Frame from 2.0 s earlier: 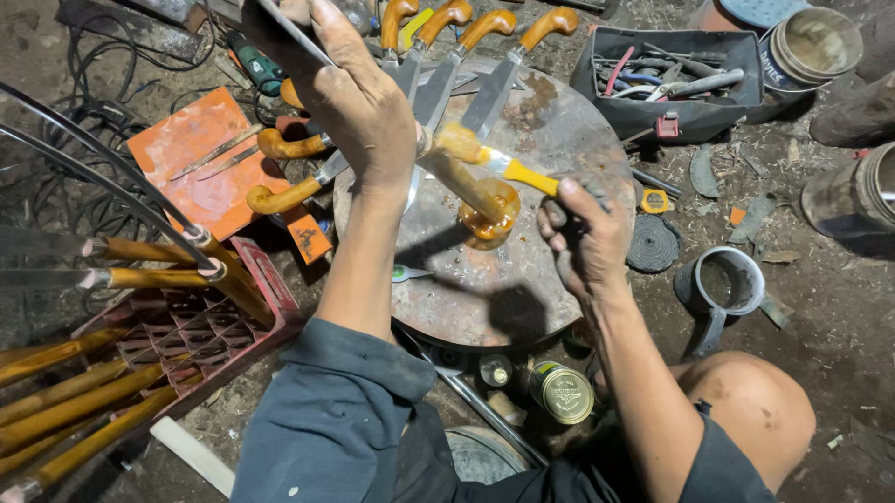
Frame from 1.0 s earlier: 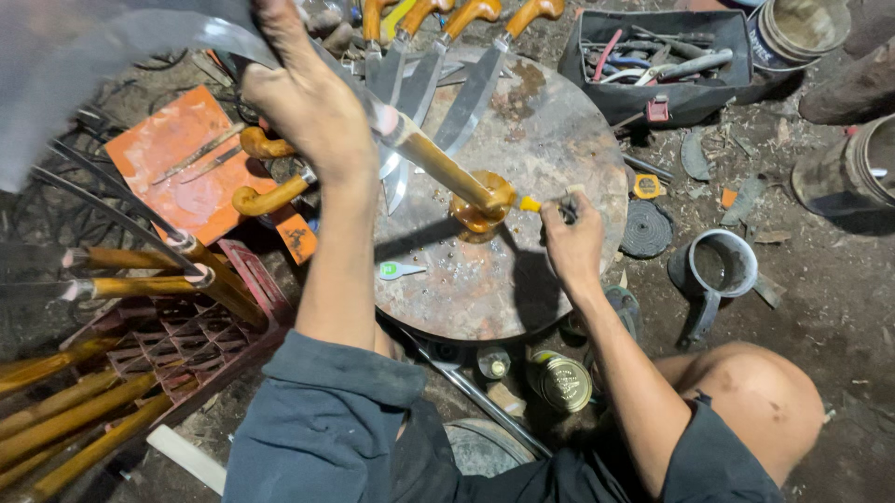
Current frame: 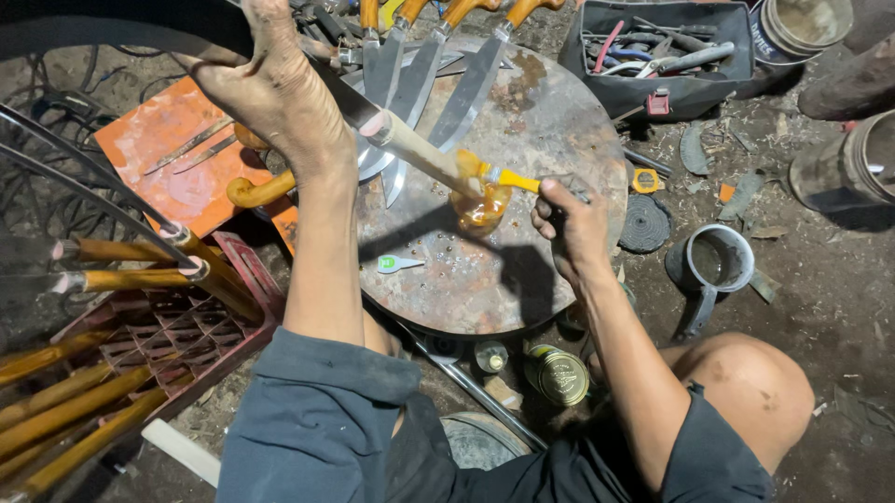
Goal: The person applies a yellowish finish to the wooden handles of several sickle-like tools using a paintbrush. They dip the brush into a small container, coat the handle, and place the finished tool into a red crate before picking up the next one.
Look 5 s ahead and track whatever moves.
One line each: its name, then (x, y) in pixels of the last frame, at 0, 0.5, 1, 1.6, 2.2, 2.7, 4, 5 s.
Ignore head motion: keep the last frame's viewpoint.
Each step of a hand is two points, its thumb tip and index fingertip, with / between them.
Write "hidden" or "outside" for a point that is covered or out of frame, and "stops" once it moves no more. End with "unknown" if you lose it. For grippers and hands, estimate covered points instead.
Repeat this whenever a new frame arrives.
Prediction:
yellow-handled paintbrush: (515, 180) (522, 201) (509, 196) (500, 196) (505, 202) (495, 167) (490, 150) (478, 172)
left hand: (272, 12)/outside (271, 19)/(174, 4) (279, 9)/(199, 4) outside (262, 8)/(194, 3) (267, 2)/(169, 7) (278, 5)/(220, 2) (279, 5)/(214, 22)
right hand: (547, 186)/(549, 188) (536, 197)/(542, 194) (522, 199)/(527, 206) (518, 199)/(521, 204) (519, 201)/(524, 203) (533, 174)/(533, 178) (539, 160)/(538, 173) (521, 185)/(521, 189)

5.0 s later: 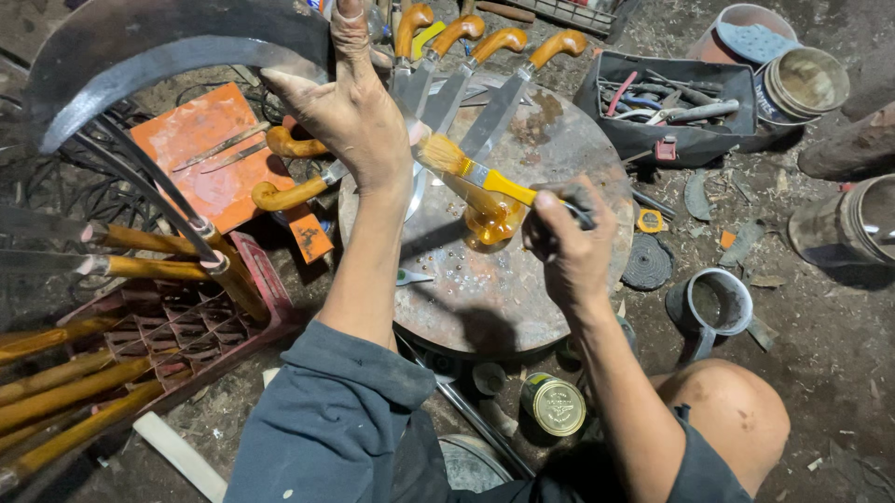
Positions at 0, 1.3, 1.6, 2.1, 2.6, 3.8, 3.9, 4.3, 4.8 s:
curved sickle with wooden handle: (415, 134) (404, 144) (402, 140) (405, 145) (406, 144) (396, 143) (400, 144) (401, 143) (393, 142)
yellow-handled paintbrush: (506, 187) (508, 220) (520, 211) (515, 202) (531, 214) (529, 191) (515, 201) (503, 211) (505, 212)
left hand: (349, 20)/(284, 30) (302, 35)/(332, 34) (293, 19)/(332, 54) (298, 34)/(335, 55) (287, 21)/(316, 19) (276, 21)/(313, 20) (284, 21)/(316, 20) (288, 24)/(329, 64) (274, 24)/(318, 32)
right hand: (546, 202)/(544, 206) (517, 221)/(519, 224) (542, 209)/(542, 215) (546, 205)/(547, 210) (549, 212)/(550, 211) (544, 194)/(547, 197) (521, 206)/(528, 199) (512, 218)/(518, 211) (523, 212)/(526, 217)

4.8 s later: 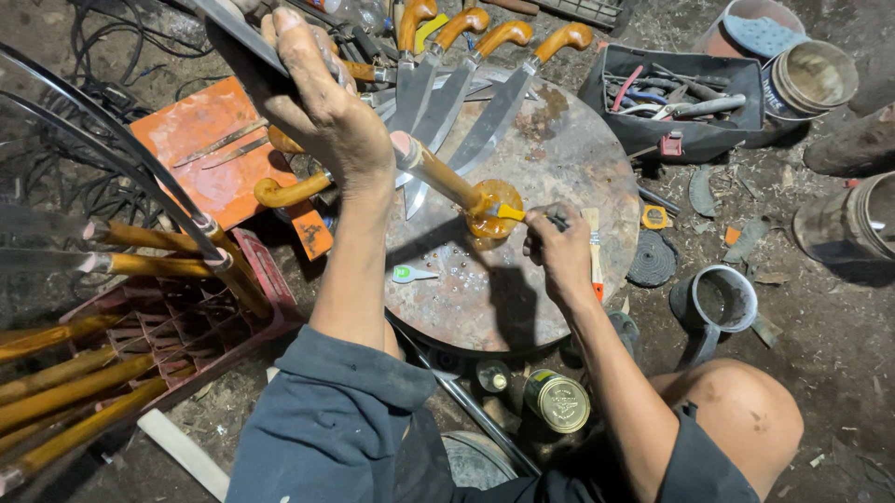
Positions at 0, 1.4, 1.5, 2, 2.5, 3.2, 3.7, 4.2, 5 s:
curved sickle with wooden handle: (400, 145) (420, 154) (423, 151) (436, 155) (443, 157) (458, 153) (450, 145) (438, 147) (404, 141)
yellow-handled paintbrush: (512, 214) (522, 198) (514, 199) (521, 204) (542, 181) (520, 212) (541, 191) (533, 209) (522, 220)
left hand: (280, 26)/(325, 34) (336, 45)/(286, 15) (323, 58)/(270, 33) (347, 42)/(368, 37) (383, 40)/outside (378, 44)/(341, 19) (354, 34)/outside (284, 44)/(357, 47) (327, 2)/(289, 2)
right hand: (530, 215)/(532, 219) (566, 212)/(561, 211) (552, 213)/(553, 215) (565, 211)/(570, 220) (589, 195)/(584, 199) (541, 230)/(549, 227) (578, 198)/(578, 204) (562, 207)/(564, 209) (534, 221)/(537, 226)

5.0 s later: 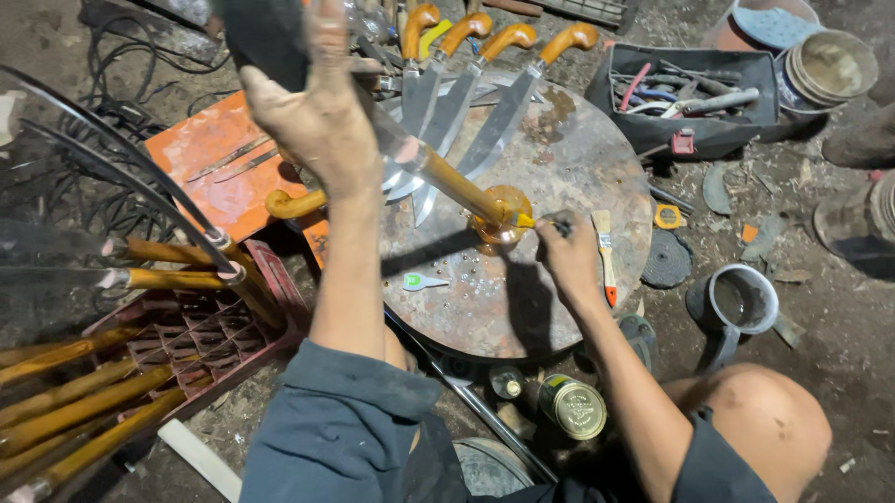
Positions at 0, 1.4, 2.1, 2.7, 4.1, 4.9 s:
curved sickle with wooden handle: (401, 148) (382, 151) (324, 143) (357, 130) (341, 165) (335, 148)
yellow-handled paintbrush: (526, 221) (504, 192) (561, 188) (487, 176) (488, 200) (566, 217)
left hand: (320, 14)/(284, 16) (227, 45)/(263, 51) (90, 63)/(168, 63) (156, 43)/(196, 3) (171, 71)/(104, 36) (84, 92)/(75, 1)
right hand: (538, 222)/(541, 227) (549, 195)/(548, 198) (599, 189)/(604, 198) (536, 183)/(535, 184) (544, 202)/(536, 213) (591, 215)/(600, 209)

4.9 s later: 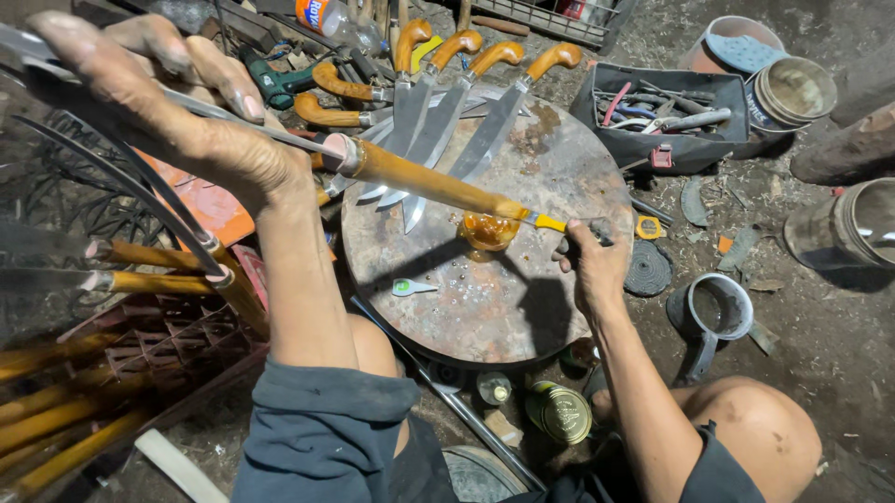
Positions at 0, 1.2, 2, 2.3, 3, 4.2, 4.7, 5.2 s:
curved sickle with wooden handle: (333, 151) (334, 150) (320, 153) (343, 154) (307, 155) (311, 159) (313, 160) (296, 161)
yellow-handled paintbrush: (550, 224) (546, 225) (559, 204) (523, 192) (520, 221) (504, 226) stops
left hand: (90, 89)/(83, 2) (107, 102)/(45, 38) (43, 90)/(110, 29) (72, 82)/(140, 18) (70, 120)/outside (99, 147)/(43, 138) (94, 157)/(50, 142) (79, 145)/(48, 133)
right hand: (574, 222)/(582, 216) (572, 225)/(581, 219) (590, 209)/(597, 211) (574, 199)/(579, 207) (531, 220)/(537, 222) (506, 232)/(512, 236) (504, 230)/(512, 229) (519, 227)/(521, 231)

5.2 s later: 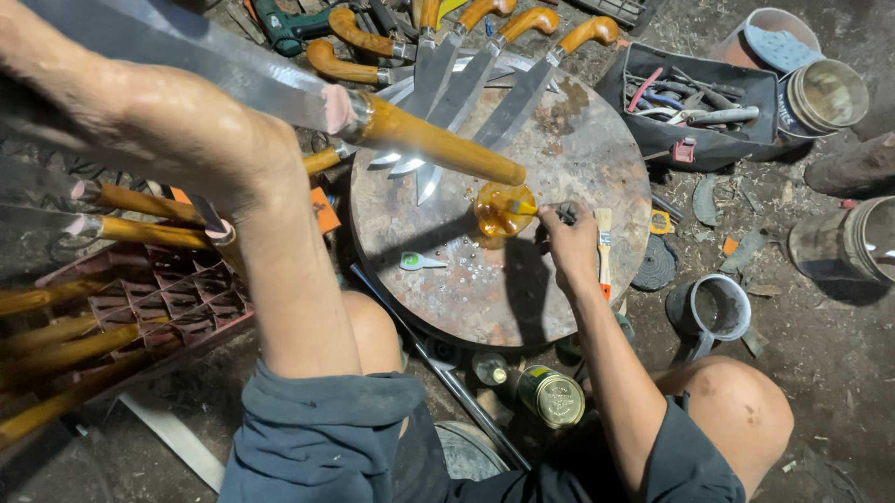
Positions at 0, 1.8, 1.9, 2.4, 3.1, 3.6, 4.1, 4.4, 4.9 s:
curved sickle with wooden handle: (334, 109) (7, 395) (25, 382) outside (33, 303) (13, 306) outside hidden hidden
yellow-handled paintbrush: (529, 210) (444, 241) stops
left hand: (91, 56)/(49, 36) outside outside outside outside outside outside (175, 398)/(168, 391) (293, 449)/(267, 449)
right hand: (544, 209)/(545, 214) (297, 367)/(293, 358) (291, 367)/(290, 362) (290, 373)/(280, 361) (295, 364)/(281, 354) (297, 364)/(283, 354) (280, 374)/(268, 363) (143, 454)/(153, 436) (190, 448)/(207, 421)

